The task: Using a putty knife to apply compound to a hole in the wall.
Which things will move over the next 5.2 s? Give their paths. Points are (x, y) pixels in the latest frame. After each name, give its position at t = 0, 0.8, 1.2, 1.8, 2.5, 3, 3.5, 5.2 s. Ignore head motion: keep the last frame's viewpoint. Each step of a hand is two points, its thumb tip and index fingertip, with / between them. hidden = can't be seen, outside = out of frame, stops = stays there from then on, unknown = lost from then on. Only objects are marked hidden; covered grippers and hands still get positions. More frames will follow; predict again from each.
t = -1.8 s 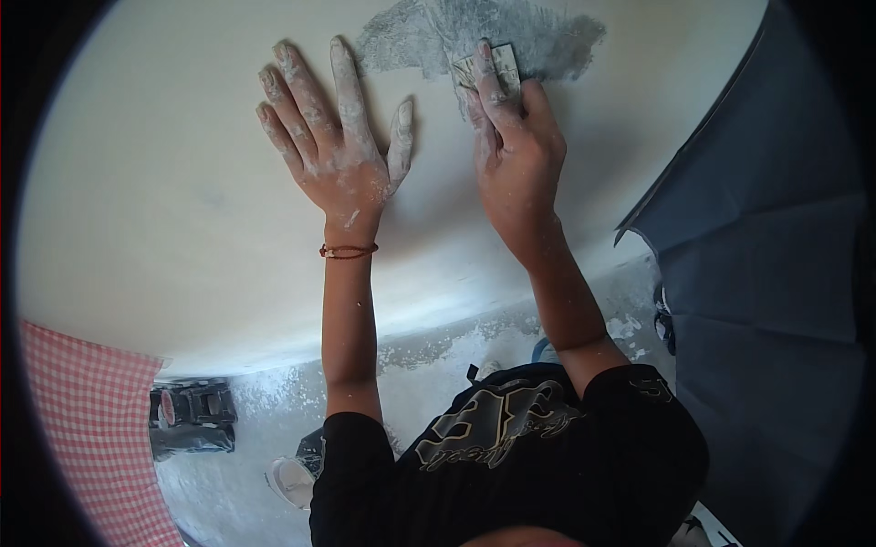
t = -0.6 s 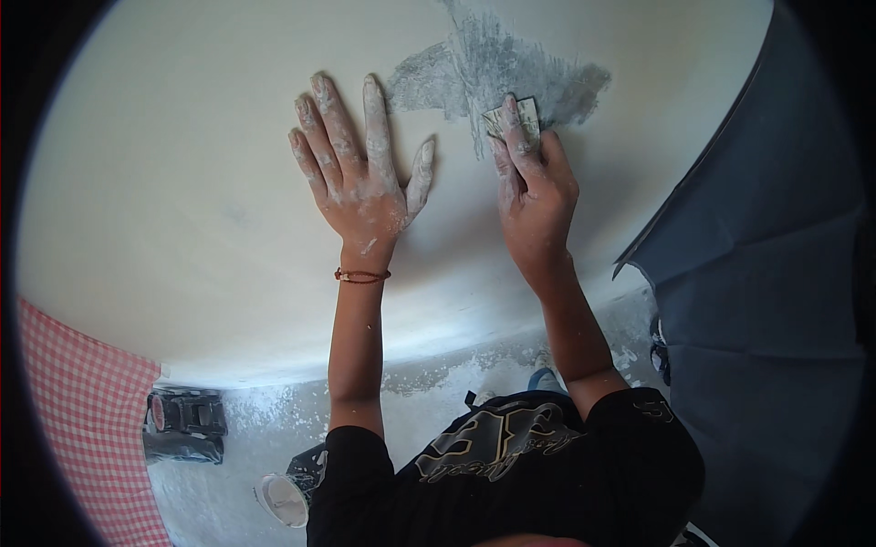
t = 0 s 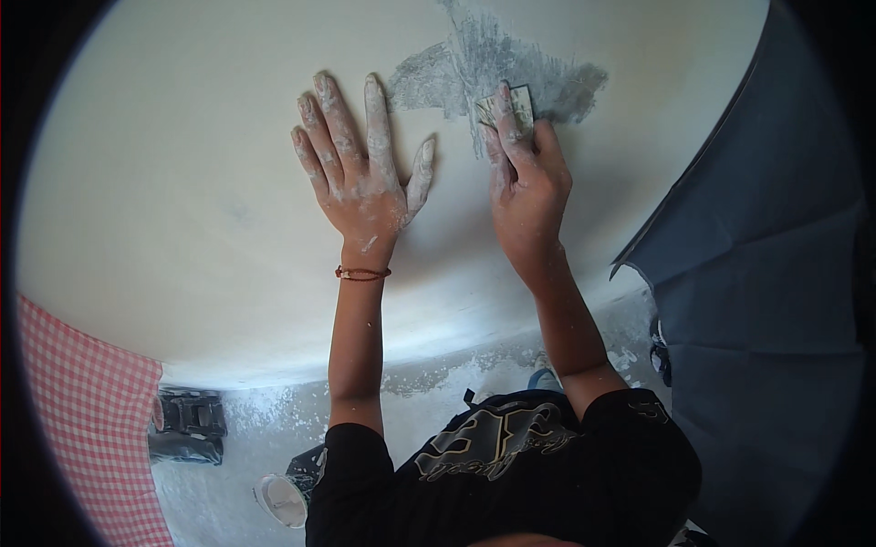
putty knife with wooden handle: (513, 120) (511, 122) (512, 127) (506, 129) (505, 139) (505, 126) (507, 129) (512, 135)
right hand: (493, 143)/(495, 94) (492, 150)/(495, 97) (490, 152)/(495, 101) (484, 154)/(488, 107) (488, 162)/(487, 119) (487, 154)/(487, 104) (488, 148)/(492, 105) (494, 159)/(491, 114)

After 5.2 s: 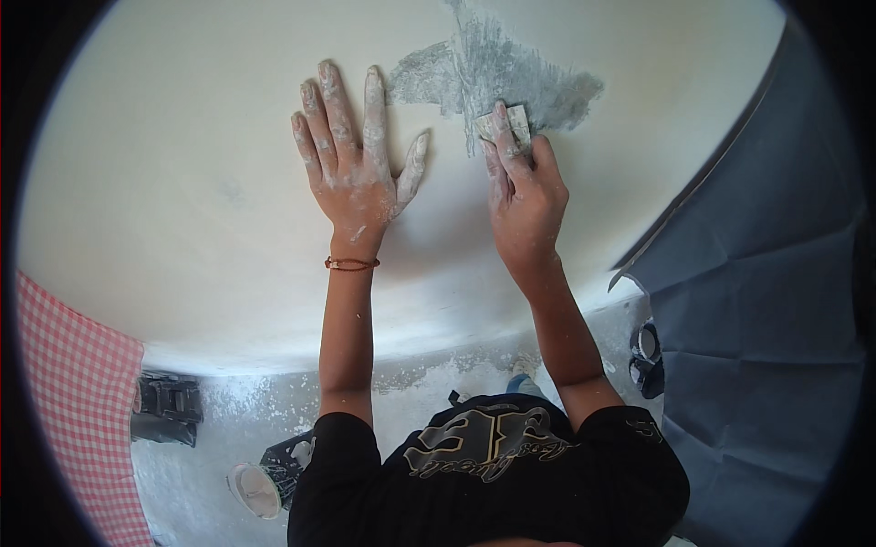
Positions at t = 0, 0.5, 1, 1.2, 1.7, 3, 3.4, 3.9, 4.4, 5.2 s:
putty knife with wooden handle: (513, 138) (514, 148) (528, 176) (491, 185) (401, 195) (421, 173) (423, 162) (423, 155) (426, 178) (420, 174)
left hand: (419, 125)/(372, 72) (420, 128)/(372, 73) (465, 233)/(414, 194) (496, 256)/(483, 237) (419, 219)/(438, 232) (433, 187)/(449, 226) (437, 179)/(455, 216) (438, 169)/(457, 205) (438, 189)/(455, 224) (435, 188)/(453, 222)
right hand: (493, 160)/(494, 116) (491, 165)/(495, 123) (517, 187)/(541, 139) (483, 200)/(511, 137) (430, 223)/(391, 214) (438, 161)/(412, 131) (436, 151)/(411, 121) (437, 141)/(416, 111) (436, 161)/(417, 132) (432, 158)/(413, 130)

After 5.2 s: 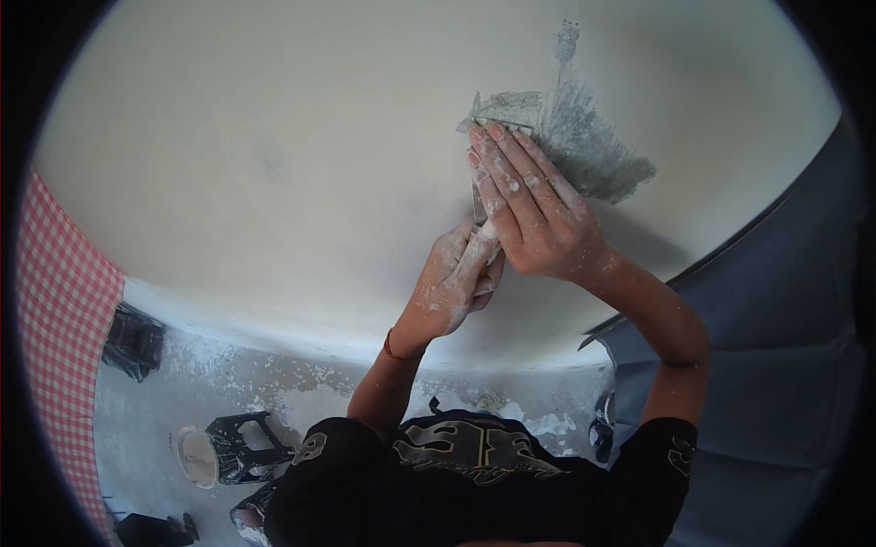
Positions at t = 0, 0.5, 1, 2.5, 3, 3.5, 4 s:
putty knife with wooden handle: (482, 202) (479, 196) (481, 200) (461, 245) (458, 263) (457, 238) (456, 262)
left hand: (492, 219)/(495, 254) (494, 212)/(501, 239) (478, 245)/(483, 246) (470, 281)/(467, 295) (467, 293)/(465, 309) (465, 274)/(465, 286) (463, 293)/(460, 311)
right hand: (496, 192)/(489, 162) (492, 183)/(488, 151) (495, 183)/(485, 142) (470, 226)/(460, 190) (468, 239)/(457, 208) (470, 221)/(457, 182) (466, 243)/(455, 208)

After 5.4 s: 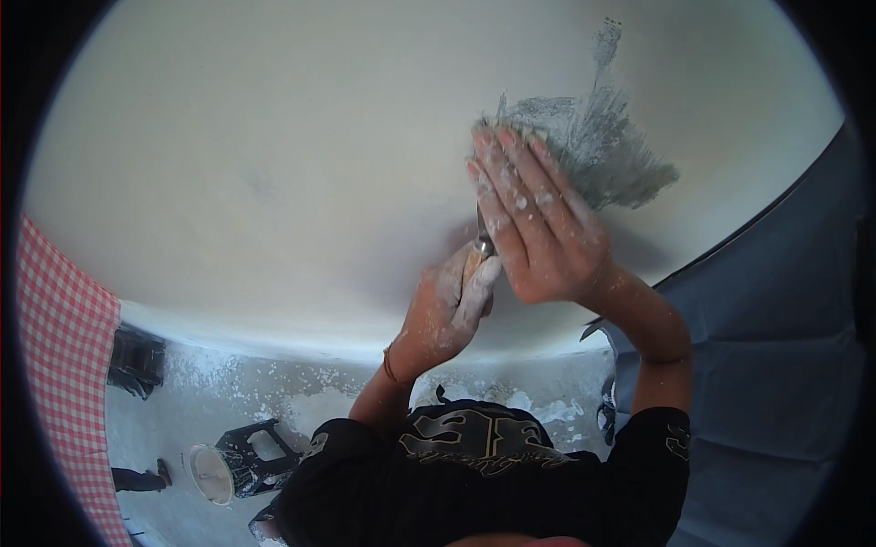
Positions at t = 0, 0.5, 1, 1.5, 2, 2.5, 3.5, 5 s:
putty knife with wooden handle: (485, 228) (484, 261) (487, 238) (479, 265) (481, 248) (485, 248) (488, 222) (481, 237)
left hand: (496, 259)/(490, 278) (492, 294)/(490, 311) (501, 275)/(495, 288) (487, 300)/(484, 316) (493, 281)/(492, 293) (493, 284)/(493, 298) (497, 258)/(495, 273) (493, 274)/(489, 289)
right hand: (501, 210)/(489, 169) (496, 243)/(483, 209) (500, 219)/(487, 179) (491, 243)/(477, 209) (497, 228)/(482, 192) (500, 233)/(489, 197) (504, 205)/(488, 161) (496, 220)/(480, 181)

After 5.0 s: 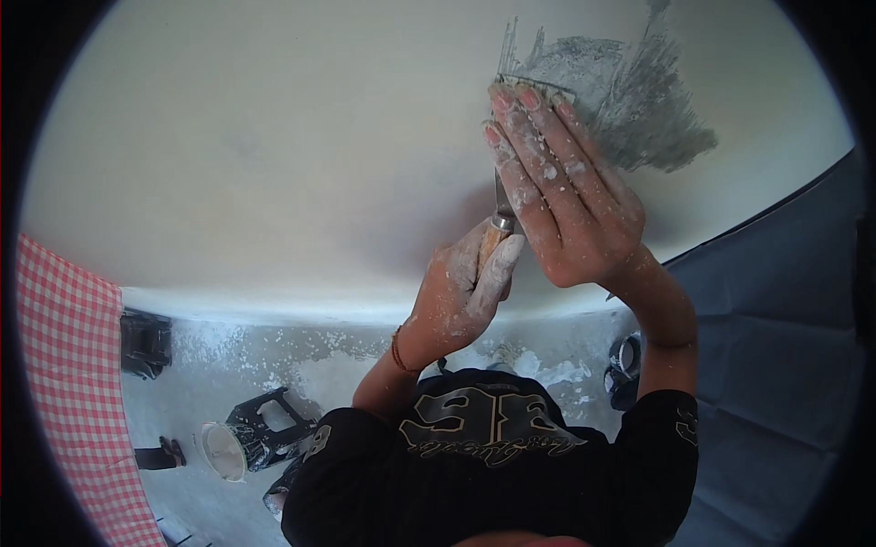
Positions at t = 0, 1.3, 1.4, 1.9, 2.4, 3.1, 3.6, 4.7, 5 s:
putty knife with wooden handle: (504, 198) (505, 137) (506, 143) (493, 218) (492, 223) (500, 170) (487, 233) (510, 164) (503, 199)
left hand: (516, 239)/(510, 254) (516, 183)/(505, 222) (518, 187)/(504, 225) (505, 253)/(503, 268) (506, 259)/(500, 266) (509, 210)/(500, 251) (493, 261)/(490, 294) (521, 209)/(517, 225) (510, 231)/(507, 255)
right hand: (524, 181)/(505, 136) (531, 107)/(496, 49) (528, 118)/(497, 62) (504, 203)/(488, 159) (505, 189)/(482, 152) (517, 146)/(492, 93) (499, 209)/(485, 176) (530, 144)/(510, 92) (521, 175)/(505, 131)

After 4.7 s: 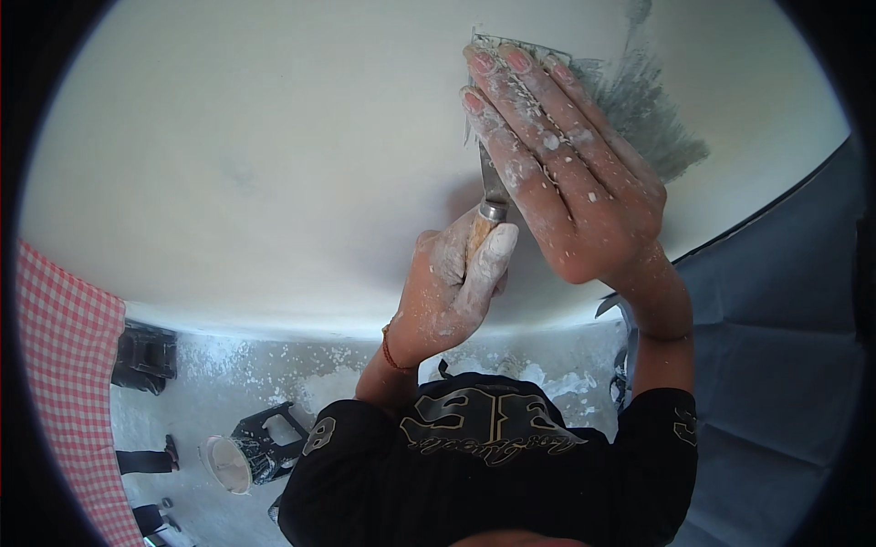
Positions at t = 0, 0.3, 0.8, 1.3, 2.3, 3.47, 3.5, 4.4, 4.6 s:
putty knife with wooden handle: (494, 182) (491, 217) (489, 251) (488, 238) (488, 262) (495, 183) (498, 179) (492, 237) (486, 220)
left hand: (508, 227)/(507, 242) (499, 248)/(499, 272) (504, 285)/(502, 273) (506, 281)/(506, 260) (505, 300)/(504, 282) (517, 239)/(513, 229) (519, 233)/(515, 231) (505, 266)/(499, 289) (503, 254)/(498, 269)
right hand: (511, 161)/(488, 109) (506, 192)/(487, 148) (490, 219)/(479, 187) (486, 196)/(477, 161) (484, 233)/(470, 204) (508, 163)/(486, 109) (511, 160)/(489, 104) (498, 214)/(478, 178) (496, 202)/(474, 159)

